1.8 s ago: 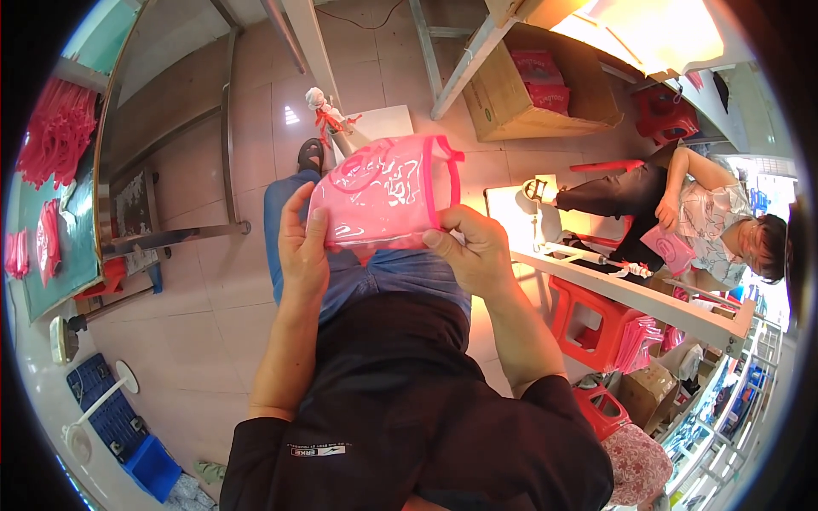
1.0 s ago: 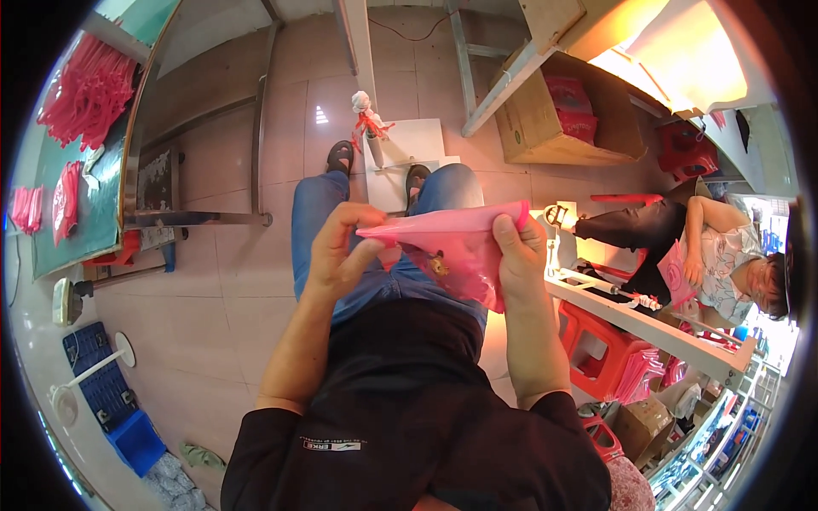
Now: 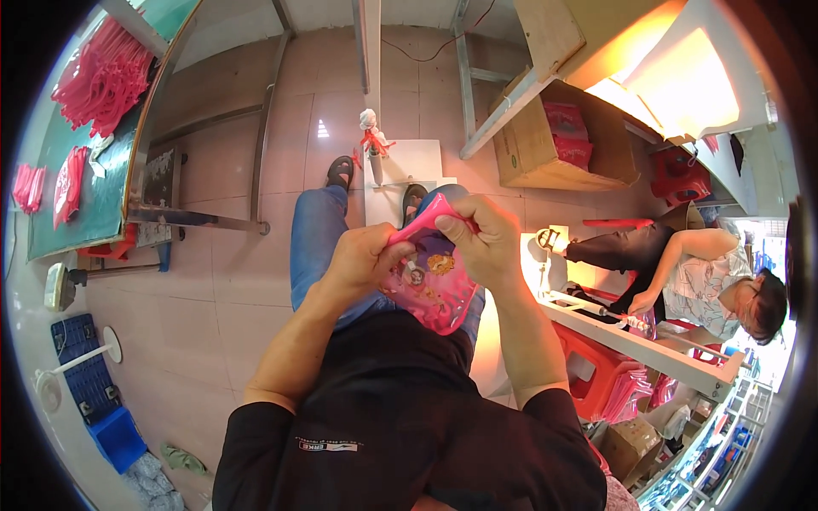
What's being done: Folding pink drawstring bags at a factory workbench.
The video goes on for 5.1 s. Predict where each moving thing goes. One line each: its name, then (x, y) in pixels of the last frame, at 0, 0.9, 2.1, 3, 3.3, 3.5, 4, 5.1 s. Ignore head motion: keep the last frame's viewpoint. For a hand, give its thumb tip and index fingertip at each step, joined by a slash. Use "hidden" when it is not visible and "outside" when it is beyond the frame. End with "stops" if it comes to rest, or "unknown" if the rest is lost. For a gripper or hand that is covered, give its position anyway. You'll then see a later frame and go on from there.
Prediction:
pink printed plastic bag: (432, 268) (427, 246) (415, 244) (416, 260) (418, 260) (418, 261) (415, 253) (392, 247)
left hand: (407, 251)/(399, 252) (378, 224)/(383, 214) (368, 233)/(362, 234) (368, 233)/(384, 252) (364, 233)/(380, 245) (365, 235)/(375, 245) (353, 234)/(373, 236) (388, 263)/(378, 244)
right hand: (438, 223)/(445, 218) (502, 183)/(504, 177) (465, 209)/(475, 168) (446, 229)/(466, 224) (455, 232)/(477, 227) (454, 235)/(475, 230) (462, 241)/(479, 235) (419, 264)/(424, 249)

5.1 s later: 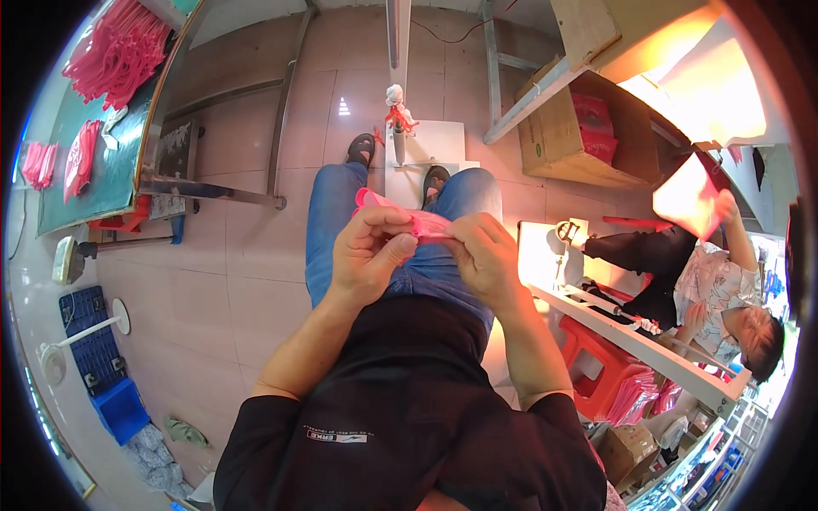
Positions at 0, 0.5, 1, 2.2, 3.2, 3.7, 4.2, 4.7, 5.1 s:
pink printed plastic bag: (415, 224) (416, 233) (422, 235) (421, 238) (422, 242) (425, 248) (425, 247) (416, 238) (424, 243)
left hand: (410, 240)/(401, 220) (410, 239)/(394, 224) (416, 243)/(401, 226) (431, 255)/(413, 237) (420, 246)/(410, 237) (409, 238)/(406, 230) (413, 244)/(409, 231) (427, 257)/(429, 237) (423, 256)/(430, 229)
right hand: (442, 243)/(449, 228) (444, 244)/(444, 235) (444, 248)/(450, 241) (442, 254)/(446, 246) (442, 253)/(449, 248) (444, 253)/(451, 248) (444, 250)/(450, 241) (440, 252)/(447, 245) (444, 240)/(444, 222)

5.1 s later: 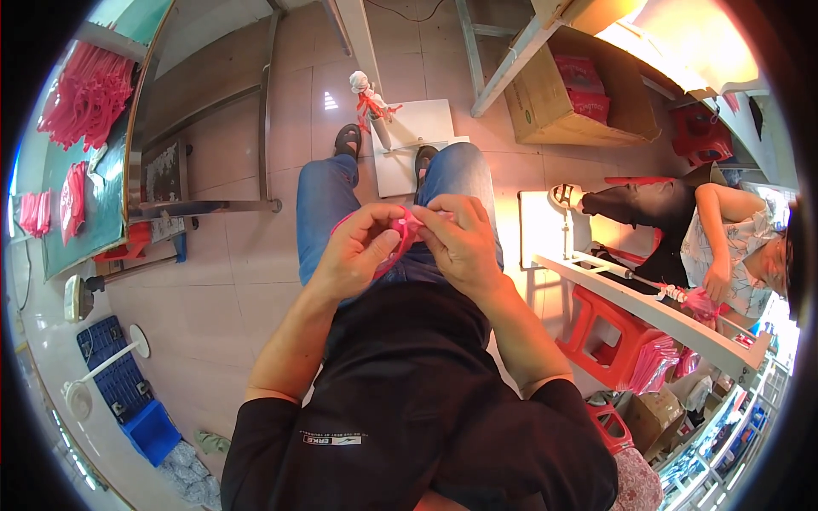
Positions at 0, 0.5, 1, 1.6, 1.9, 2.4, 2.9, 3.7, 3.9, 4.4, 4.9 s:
pink printed plastic bag: (404, 230) (393, 193) (399, 242) (387, 265) (382, 270) (385, 265) (388, 248) (387, 252) (387, 251) (390, 244) (397, 247)
left hand: (404, 244)/(407, 215) (401, 223)/(391, 197) (391, 227)/(399, 200) (389, 254)/(395, 262) (377, 238)/(389, 240) (391, 255)/(384, 241) (390, 272)/(379, 259) (383, 272)/(381, 261) (384, 271)/(380, 264) (393, 265)/(390, 260) (401, 263)/(397, 256)
right hand: (426, 224)/(421, 206) (414, 220)/(409, 192) (426, 220)/(415, 206) (415, 244)/(417, 234) (401, 261)/(398, 260) (401, 258)/(403, 251) (401, 261)/(402, 257) (406, 263)/(404, 255) (407, 265)/(405, 259) (403, 263)/(400, 246) (410, 259)/(407, 256)

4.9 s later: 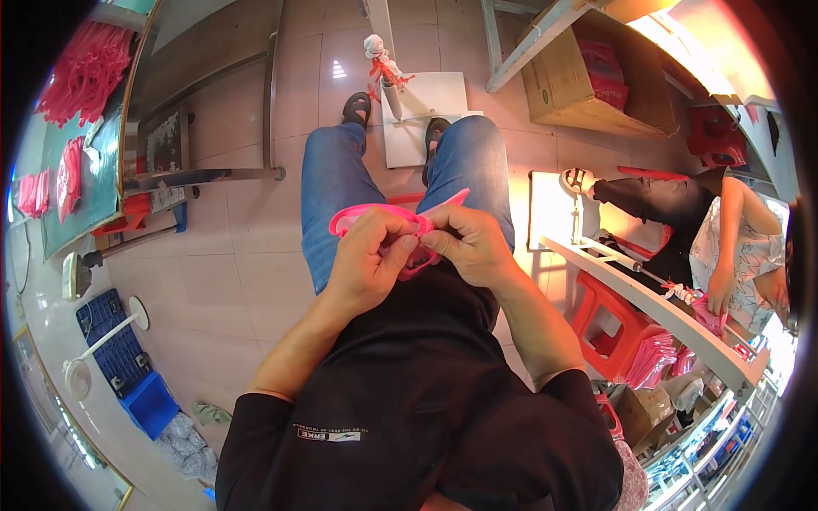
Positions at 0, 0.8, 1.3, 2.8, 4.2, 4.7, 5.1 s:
left hand: (412, 240)/(408, 232) (419, 246)/(418, 237) (427, 248)/(423, 240) (422, 242)/(422, 237) (421, 247)/(421, 242) (419, 247)/(428, 229) (423, 251)/(424, 242)
right hand: (422, 236)/(419, 232) (439, 233)/(436, 225) (445, 232)/(433, 221) (438, 237)/(446, 233) (441, 239)/(440, 232) stops

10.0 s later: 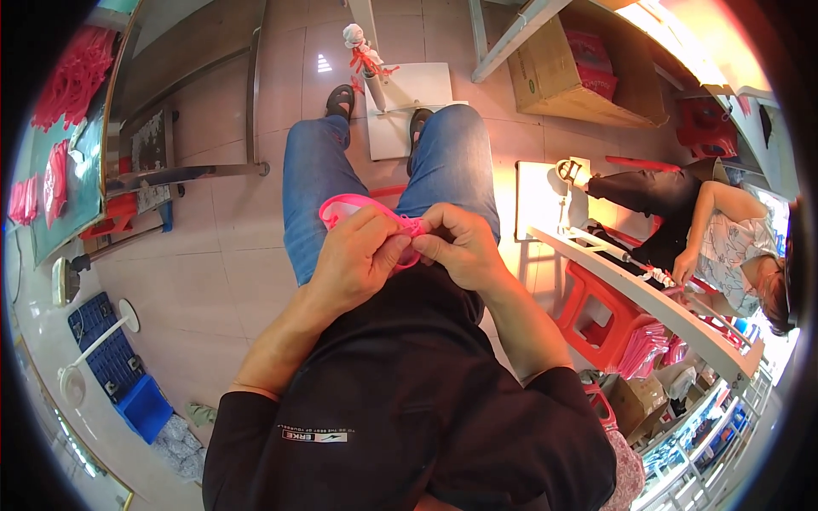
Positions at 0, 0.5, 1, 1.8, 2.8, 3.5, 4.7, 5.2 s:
pink printed plastic bag: (395, 220) (396, 223) (384, 229) (388, 233) (388, 241) (383, 237) (380, 223) (384, 223)
left hand: (408, 243)/(403, 232) (409, 232)/(408, 228) (411, 236)/(415, 210) (405, 231)/(406, 226) (413, 248)/(413, 240) (397, 269)/(403, 265) (389, 264)/(392, 256) (382, 249)/(385, 243)
right hand: (414, 241)/(419, 237) (414, 234)/(424, 230) (416, 239)/(426, 240) (413, 246)/(419, 246) (430, 244)/(432, 238) (418, 261)/(420, 257) (409, 247)/(409, 243) (406, 246)/(408, 228)

